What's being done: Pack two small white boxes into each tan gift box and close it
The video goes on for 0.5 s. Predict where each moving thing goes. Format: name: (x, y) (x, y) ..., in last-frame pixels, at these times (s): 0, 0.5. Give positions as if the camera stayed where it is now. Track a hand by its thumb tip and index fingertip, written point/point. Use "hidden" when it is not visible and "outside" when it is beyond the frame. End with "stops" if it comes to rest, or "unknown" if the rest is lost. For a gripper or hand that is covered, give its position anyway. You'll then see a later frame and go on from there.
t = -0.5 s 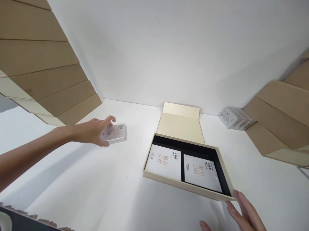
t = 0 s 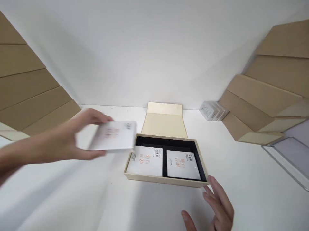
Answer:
left hand: (106, 151)/(109, 124) (178, 163)/(181, 119)

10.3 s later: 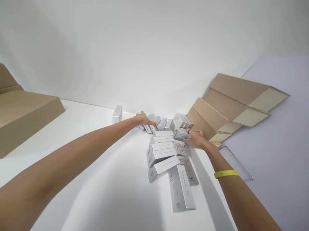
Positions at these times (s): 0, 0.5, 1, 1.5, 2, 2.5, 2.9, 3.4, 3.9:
bunch of small white boxes: (154, 124) (155, 125) (155, 123) (155, 121) (154, 123) (152, 122) (130, 110) (34, 151) (33, 135)
small white box: (182, 134) (184, 135) (173, 123) (170, 123) (171, 121) (170, 123) stops
left hand: (157, 125)/(142, 113) (162, 127)/(149, 114) (159, 126)/(152, 113) (161, 129)/(152, 115) (169, 125)/(156, 115) (166, 126)/(155, 112) (130, 118)/(121, 95) (45, 175)/(16, 141) (34, 169)/(49, 137)
right hand: (183, 137)/(184, 132) (183, 133)/(188, 135) (173, 128)/(179, 130) (168, 124)/(175, 125) (168, 124)/(173, 123) (169, 125)/(175, 123) (168, 125)/(174, 123) (171, 123)/(176, 122) (170, 124)/(176, 122)

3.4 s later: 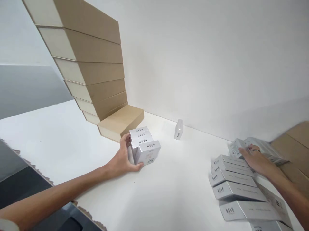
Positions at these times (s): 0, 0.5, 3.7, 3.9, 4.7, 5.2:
bunch of small white boxes: (144, 145) (142, 134) (139, 134) stops
bunch of small white boxes: hidden hidden (169, 189) (172, 192) (181, 201) (183, 208)
small white box: (238, 149) (236, 148) (270, 170) stops
left hand: (142, 163)/(133, 135) (136, 156)/(145, 137) (157, 207)/(156, 178) (158, 211)/(154, 172) outside/(171, 183) outside/(180, 182)

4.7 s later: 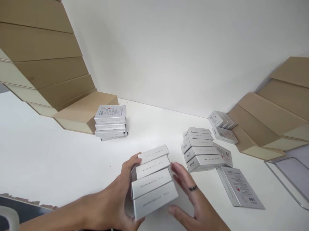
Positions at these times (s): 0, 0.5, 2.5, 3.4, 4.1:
bunch of small white boxes: (151, 171) (151, 176) (151, 116) stops
small white box: (155, 201) (149, 211) (150, 107) stops
small white box: (240, 187) (240, 187) (253, 195) (246, 175) (227, 157)
left hand: (137, 219)/(142, 159) (137, 221)/(148, 156) unknown
right hand: (171, 204)/(177, 162) outside/(166, 158) (244, 206)/(263, 195) (245, 175)/(238, 177) (208, 172)/(218, 148)

